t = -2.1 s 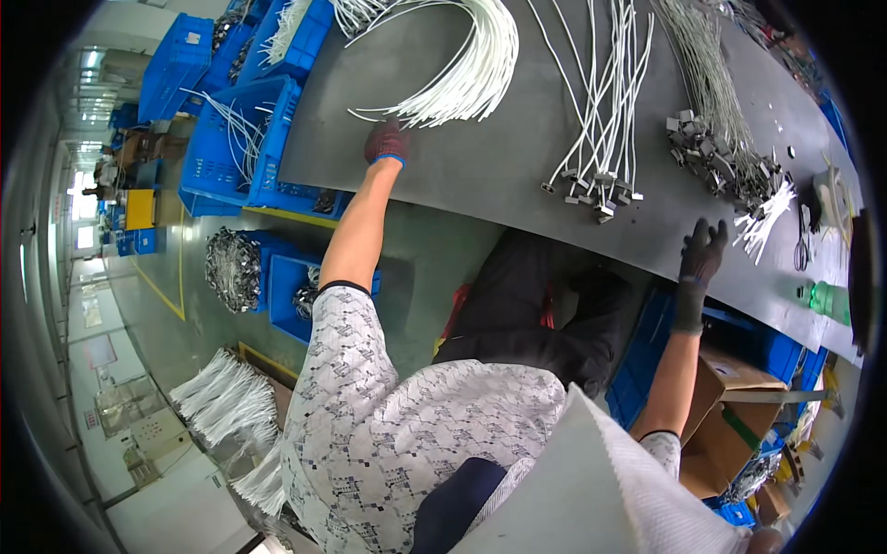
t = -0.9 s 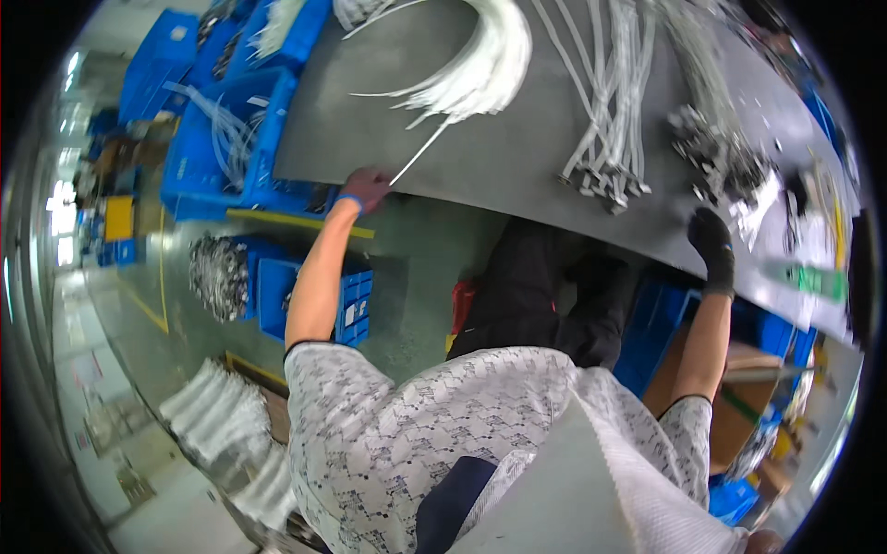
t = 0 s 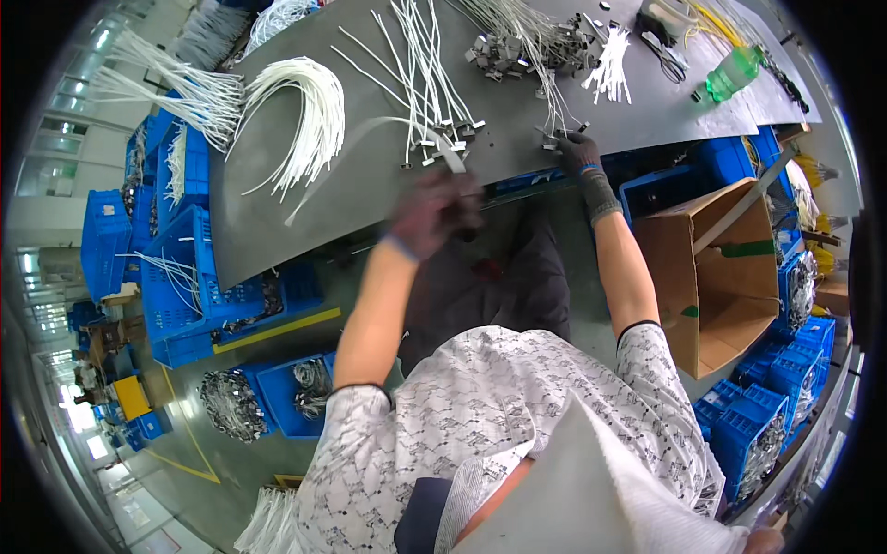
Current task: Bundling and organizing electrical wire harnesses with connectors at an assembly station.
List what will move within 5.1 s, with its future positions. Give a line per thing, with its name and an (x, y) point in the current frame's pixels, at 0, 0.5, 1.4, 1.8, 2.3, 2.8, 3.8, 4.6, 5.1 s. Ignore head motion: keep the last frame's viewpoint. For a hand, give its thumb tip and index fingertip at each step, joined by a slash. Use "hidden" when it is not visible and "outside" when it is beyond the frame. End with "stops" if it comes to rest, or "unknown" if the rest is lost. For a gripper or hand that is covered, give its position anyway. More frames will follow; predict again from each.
white tubing sleeve: (363, 127) (429, 96) (336, 85) (354, 101) (480, 60) (480, 51) hidden hidden hidden
grey wire with connector: (541, 62) (568, 132) (542, 181) (543, 195) (517, 113) (490, 73) hidden hidden hidden
white tubing sleeve: hidden hidden hidden hidden hidden hidden hidden (308, 101) (290, 87)
grey wire with connector: hidden hidden hidden hidden hidden hidden (530, 24) (537, 49) (575, 134)
left hand: (466, 187)/(473, 180) (562, 99)/(560, 101) (459, 73)/(464, 76) (468, 96)/(473, 99) (556, 171)/(557, 180) (548, 187)/(545, 193) (313, 171)/(298, 169) (295, 189)/(297, 189) (304, 178)/(305, 172)
right hand: (562, 140)/(560, 141) (587, 248)/(591, 239) (600, 307)/(598, 305) (601, 328)/(599, 325) (578, 254)/(575, 245) (555, 184)/(547, 187) (553, 119)/(566, 110) (566, 128)/(573, 125) (590, 267)/(590, 254)

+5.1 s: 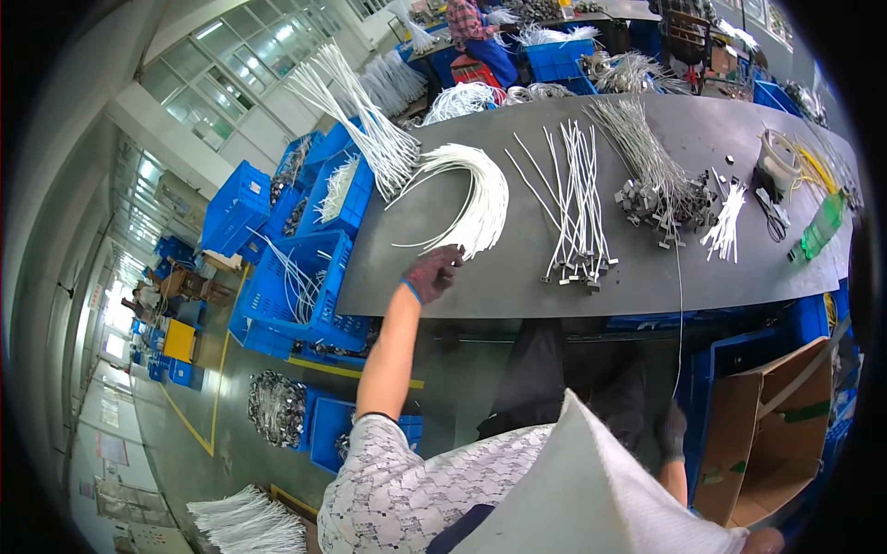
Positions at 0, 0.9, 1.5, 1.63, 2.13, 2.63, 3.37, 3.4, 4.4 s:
white tubing sleeve: (471, 177) (505, 178) (604, 206) (618, 190) (600, 201) (591, 212) hidden hidden hidden
grey wire with connector: (681, 284) (648, 326) (655, 338) (663, 307) (634, 272) (611, 235) hidden hidden hidden
left hand: (460, 257)/(461, 252) (611, 219)/(616, 224) (660, 338)/(655, 344) (667, 324)/(663, 335) (657, 317)/(655, 327) (638, 336)/(635, 336) (500, 251)/(490, 245) (483, 257)/(473, 251) (465, 288)/(472, 286)
right hand: (662, 409)/(665, 397) (652, 450)/(651, 450) (651, 452)/(650, 453) (655, 417)/(655, 417) (665, 365)/(652, 365) (653, 324)/(637, 319) (668, 265)/(679, 260) (669, 261)/(683, 254) (672, 283)/(668, 284)

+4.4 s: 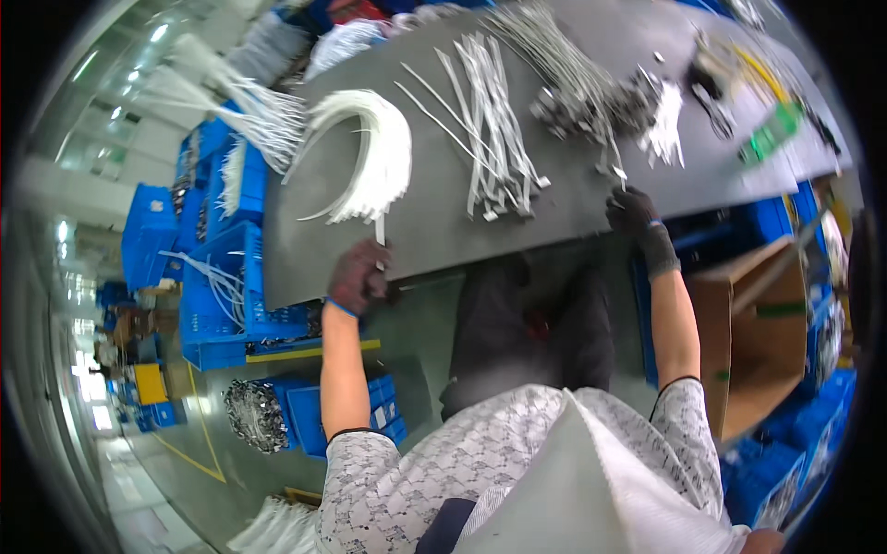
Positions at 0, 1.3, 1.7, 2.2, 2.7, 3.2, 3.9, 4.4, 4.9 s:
white tubing sleeve: (380, 152) (411, 119) (527, 114) (505, 125) (529, 142) hidden hidden hidden hidden
grey wire with connector: (596, 104) (597, 242) (595, 232) (555, 198) (546, 161) hidden hidden hidden hidden
white tubing sleeve: hidden hidden hidden hidden hidden (378, 141) (380, 146) (354, 185) (362, 174)
grey wire with connector: hidden hidden hidden hidden hidden hidden (600, 95) (620, 135) (654, 252)
left hand: (385, 254)/(393, 249) (538, 137)/(541, 140) (595, 223)/(594, 234) (570, 198)/(578, 208) (598, 236)/(595, 243) (346, 203)/(343, 200) (331, 233)/(330, 233) (364, 296)/(376, 300) (519, 189)/(524, 184)
right hand: (620, 200)/(616, 200) (632, 371)/(630, 368) (628, 355)/(626, 350) (619, 271)/(603, 275) (584, 240)/(595, 232) (617, 182)/(630, 179) (610, 200)/(620, 193) (624, 256)/(627, 250) (632, 387)/(630, 386)

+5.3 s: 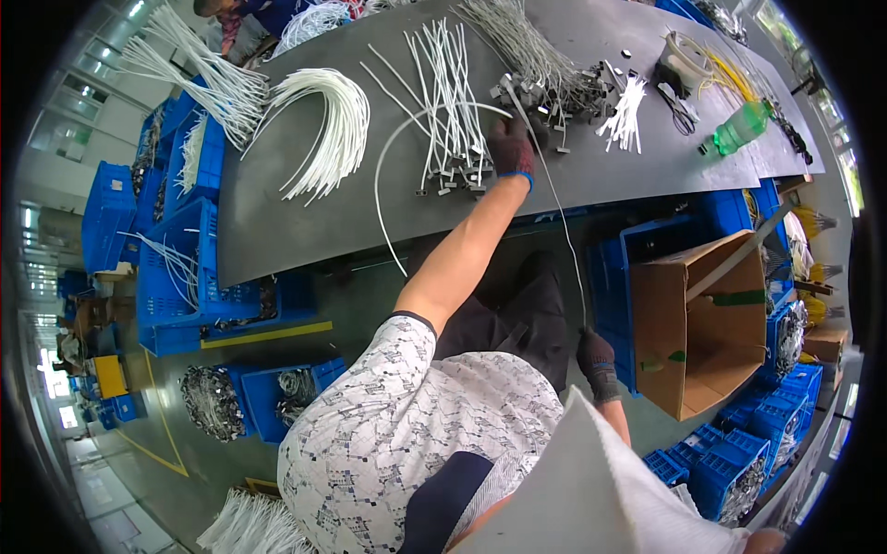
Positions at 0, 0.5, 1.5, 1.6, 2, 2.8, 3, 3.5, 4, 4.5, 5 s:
white tubing sleeve: (399, 130) (377, 134) (493, 109) (487, 102) (493, 103) hidden hidden hidden hidden hidden hidden
grey wire with connector: (561, 215) (558, 221) (549, 231) (546, 222) (518, 144) hidden hidden hidden hidden hidden hidden
white tubing sleeve: hidden hidden hidden hidden hidden hidden (333, 104) (328, 109) (320, 101) (359, 113) (356, 79)
grey wire with connector: hidden hidden hidden hidden hidden hidden hidden (540, 84) (577, 121) (577, 190) (543, 218)
left hand: (520, 118)/(524, 122) (503, 119)/(504, 121) (545, 203)/(547, 210) (540, 190)/(543, 198) (544, 201)/(552, 205) (410, 152)/(408, 151) (309, 174)/(306, 171) (293, 188)/(292, 186) (308, 194)/(314, 193) (494, 179)/(495, 179) (497, 121)/(501, 123)
right hand: (584, 335)/(582, 332) (583, 353)/(581, 353) (581, 353)/(579, 351) (580, 345)/(578, 344) (560, 247)/(551, 240) (575, 195)/(573, 191) (583, 179)/(596, 173) (560, 151)/(574, 155) (578, 227)/(582, 224) (589, 365)/(588, 362) (592, 347)/(591, 345)

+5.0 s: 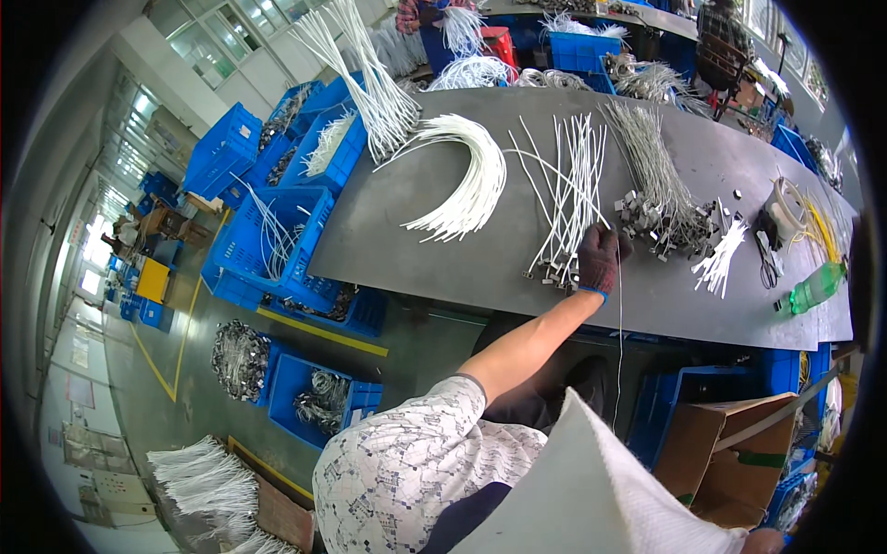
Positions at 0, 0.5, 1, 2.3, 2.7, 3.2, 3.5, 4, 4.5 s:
white tubing sleeve: (506, 151) (611, 195) (591, 175) (596, 188) hidden hidden hidden hidden hidden
grey wire with connector: (619, 332) (610, 331) (611, 285) (602, 207) hidden hidden hidden hidden hidden
white tubing sleeve: hidden hidden hidden hidden hidden (473, 160) (491, 167) (508, 166) (528, 165)
grey wire with connector: hidden hidden hidden hidden hidden (664, 227) (666, 321) (657, 293) (662, 315)
left hand: (612, 232)/(614, 236) (615, 320)/(614, 323) (614, 284)/(615, 293) (602, 290)/(600, 290) (495, 226)/(485, 223) (458, 234)/(453, 234) (480, 244)/(480, 242) outside (621, 287)/(622, 285)
right hand: (616, 464)/(616, 462) (608, 480)/(606, 476) (604, 417)/(605, 421) (630, 289)/(619, 293) (657, 249)/(667, 246) (652, 304)/(649, 308) (627, 445)/(629, 441) (611, 459)/(610, 456) (603, 478)/(606, 470)

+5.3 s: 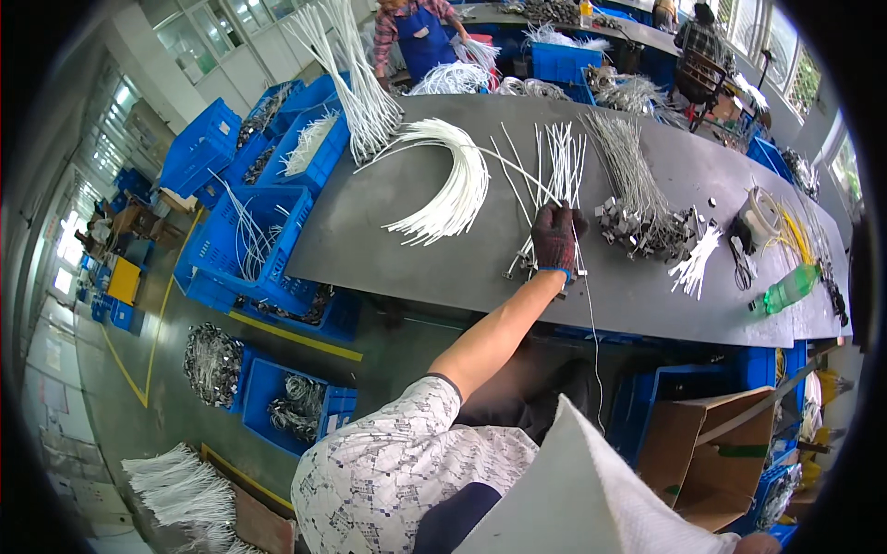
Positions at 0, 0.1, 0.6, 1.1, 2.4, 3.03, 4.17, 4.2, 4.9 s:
white tubing sleeve: (464, 145) (466, 148) (591, 204) (595, 181) hidden hidden hidden hidden hidden
grey wire with connector: (593, 321) (595, 326) (606, 312) (599, 278) hidden hidden hidden hidden hidden
white tubing sleeve: hidden hidden hidden hidden hidden (488, 168) (508, 191) (506, 187) (593, 228)
grey wire with connector: hidden hidden hidden hidden hidden hidden (611, 316) (604, 310) (595, 346)
left hand: (566, 205)/(572, 212) (575, 215)/(578, 222) (611, 324)/(604, 331) (606, 302)/(601, 313) (553, 252)/(546, 254) (478, 234)/(466, 231) (579, 287)/(581, 285) (587, 283)/(588, 283) (606, 322)/(602, 324)
right hand: (603, 454)/(600, 450) (601, 456)/(598, 452) (592, 427)/(590, 420) (598, 375)/(587, 391) (632, 339)/(627, 339) (635, 259)/(636, 266) (593, 441)/(591, 438) (594, 439)/(592, 436) (585, 472)/(584, 469)

